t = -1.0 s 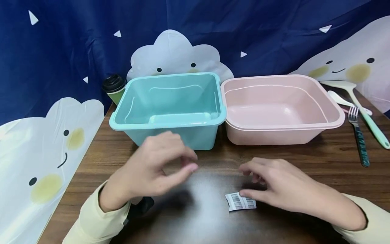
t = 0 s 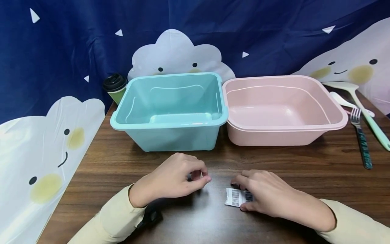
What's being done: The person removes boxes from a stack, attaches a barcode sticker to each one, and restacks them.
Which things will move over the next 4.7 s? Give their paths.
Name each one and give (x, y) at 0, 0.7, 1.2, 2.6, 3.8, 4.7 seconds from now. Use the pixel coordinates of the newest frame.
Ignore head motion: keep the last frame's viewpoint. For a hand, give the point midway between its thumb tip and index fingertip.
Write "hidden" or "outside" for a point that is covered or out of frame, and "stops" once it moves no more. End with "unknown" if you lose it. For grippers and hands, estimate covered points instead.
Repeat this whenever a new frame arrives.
white sticker backing paper: (239, 197) (238, 196) (238, 197) (218, 168) (220, 176) (218, 179)
barcode sticker: (235, 197) (234, 195) (234, 196) hidden (219, 167) (217, 170)
barcode sticker: (248, 196) (247, 196) (247, 197) hidden (223, 186) (220, 187)
left hand: (212, 179) (213, 180) (213, 180) (220, 174) (219, 175) (215, 179)
right hand: (240, 196) (238, 196) (239, 198) (225, 166) (220, 166) (226, 162)

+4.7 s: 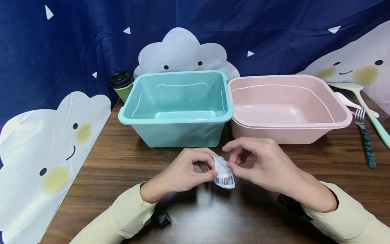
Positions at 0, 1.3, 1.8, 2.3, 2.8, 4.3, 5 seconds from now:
white sticker backing paper: (224, 174) (214, 183) (215, 186) stops
barcode sticker: (223, 165) (236, 151) (233, 150) (221, 150) (216, 148) (191, 141) (187, 137)
barcode sticker: (225, 181) (214, 191) stops
left hand: (220, 174) (213, 183) (218, 173) (222, 159) (218, 154) (192, 142) (187, 138)
right hand: (231, 158) (250, 144) (247, 146) (233, 149) (222, 150) (201, 157) (197, 153)

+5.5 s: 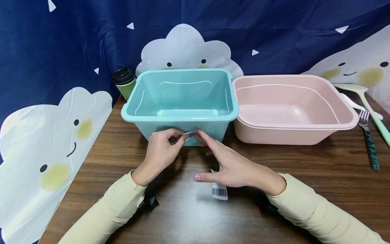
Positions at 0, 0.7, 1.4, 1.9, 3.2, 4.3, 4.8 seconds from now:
barcode sticker: (191, 135) (189, 135) (189, 134) (188, 134) (201, 147) (196, 151) (195, 147)
left hand: (190, 136) (187, 135) (188, 138) (186, 138) (197, 153) (198, 154) (193, 147)

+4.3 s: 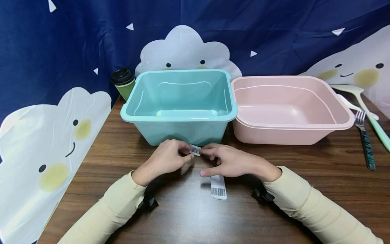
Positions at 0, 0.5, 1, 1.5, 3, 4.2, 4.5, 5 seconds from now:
barcode sticker: (196, 150) (195, 147) (192, 139) (191, 136) (190, 133) stops
left hand: (197, 154) (193, 147) (192, 150) (193, 149) (189, 145) stops
right hand: (205, 161) (205, 159) (203, 155) (200, 154) (198, 150) (196, 155) (197, 155) (207, 159)

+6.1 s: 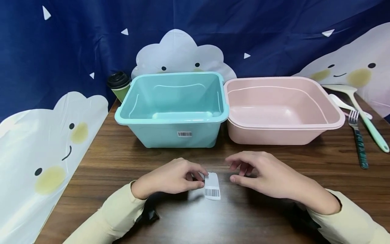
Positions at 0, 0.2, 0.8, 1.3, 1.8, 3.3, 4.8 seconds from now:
white sticker backing paper: (212, 186) (212, 186) (211, 182) (221, 165) (229, 159) (228, 157) (229, 166)
barcode sticker: (212, 193) (212, 193) (209, 189) (221, 172) (230, 162) stops
left hand: (210, 181) (211, 182) (214, 176) (221, 161) (228, 157) stops
right hand: (232, 170) (233, 167) (232, 167) (235, 164) (236, 162) (235, 160) (237, 156)

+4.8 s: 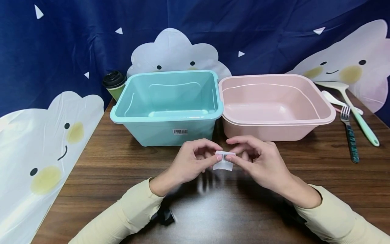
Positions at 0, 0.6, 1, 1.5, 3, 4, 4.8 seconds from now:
white sticker backing paper: (224, 162) (224, 165) (227, 164) (228, 160) (228, 158) (221, 199) (221, 199)
barcode sticker: (224, 156) (224, 153) (226, 154) (227, 150) (244, 135) (254, 142) (268, 146)
left hand: (225, 155) (223, 156) (224, 157) (226, 159) (225, 155) (230, 163) (264, 165)
right hand: (232, 152) (231, 150) (232, 149) (236, 145) (253, 132) (263, 138) (275, 151)

